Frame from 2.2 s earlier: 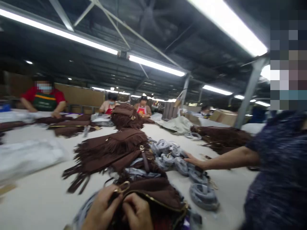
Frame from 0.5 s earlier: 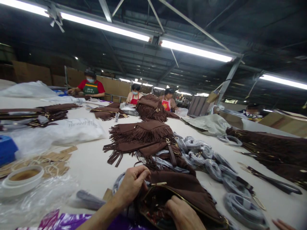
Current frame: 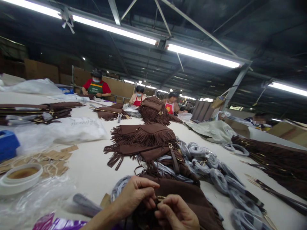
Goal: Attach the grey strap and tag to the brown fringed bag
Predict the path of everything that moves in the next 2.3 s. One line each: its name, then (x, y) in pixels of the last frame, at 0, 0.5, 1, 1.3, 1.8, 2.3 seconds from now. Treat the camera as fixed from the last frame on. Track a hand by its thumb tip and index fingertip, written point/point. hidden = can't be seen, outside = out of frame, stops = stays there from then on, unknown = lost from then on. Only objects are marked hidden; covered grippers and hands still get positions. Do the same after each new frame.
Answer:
left hand: (155, 193)/(158, 191) (154, 193)/(153, 192) (154, 195)/(154, 199) (154, 197)/(155, 202) stops

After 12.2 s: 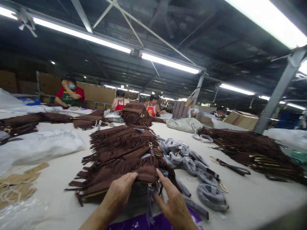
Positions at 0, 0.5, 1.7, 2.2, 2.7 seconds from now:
brown fringed bag: (122, 179) (118, 182) (130, 185) (136, 189) (118, 183)
left hand: (127, 183)/(138, 175) (134, 208)/(138, 198) (108, 197)/(108, 204) (118, 211)/(116, 211) (25, 217)/(45, 198)
right hand: (159, 192)/(158, 171) (149, 195)/(139, 187) (166, 194)/(161, 192) unknown

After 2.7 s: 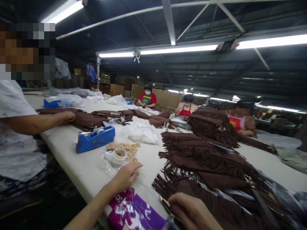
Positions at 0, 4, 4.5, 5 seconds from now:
brown fringed bag: (211, 201) (226, 226) stops
left hand: (137, 172)/(144, 167) outside unknown

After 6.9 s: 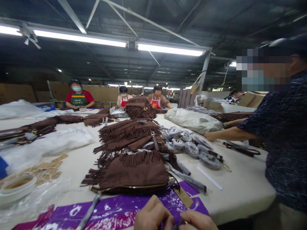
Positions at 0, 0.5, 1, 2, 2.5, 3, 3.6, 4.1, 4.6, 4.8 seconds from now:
brown fringed bag: (133, 172) (133, 172) (137, 171) (133, 167) (132, 170) (135, 170) (134, 170) (132, 172) (129, 169) (123, 164)
coiled grey strap: hidden hidden hidden (156, 196) (164, 194) (166, 197) (164, 199) (166, 203) (161, 194) (154, 181)

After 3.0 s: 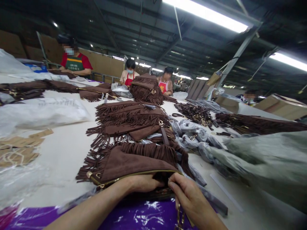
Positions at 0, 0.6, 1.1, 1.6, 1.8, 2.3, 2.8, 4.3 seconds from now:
brown fringed bag: (137, 166) (134, 166) (132, 166) (128, 164) (121, 161) (116, 159) (117, 154) (120, 155)
coiled grey strap: (179, 220) (176, 220) (174, 220) (172, 214) (169, 202) hidden hidden hidden
left hand: (163, 182)/(171, 176) (154, 174)/(162, 174) unknown
right hand: (170, 182)/(172, 192) (166, 178)/(166, 188) (167, 181)/(162, 185) (161, 176)/(162, 181) (164, 159)/(162, 165) (164, 136)/(162, 137) (169, 144)/(163, 144) (162, 150)/(158, 155)

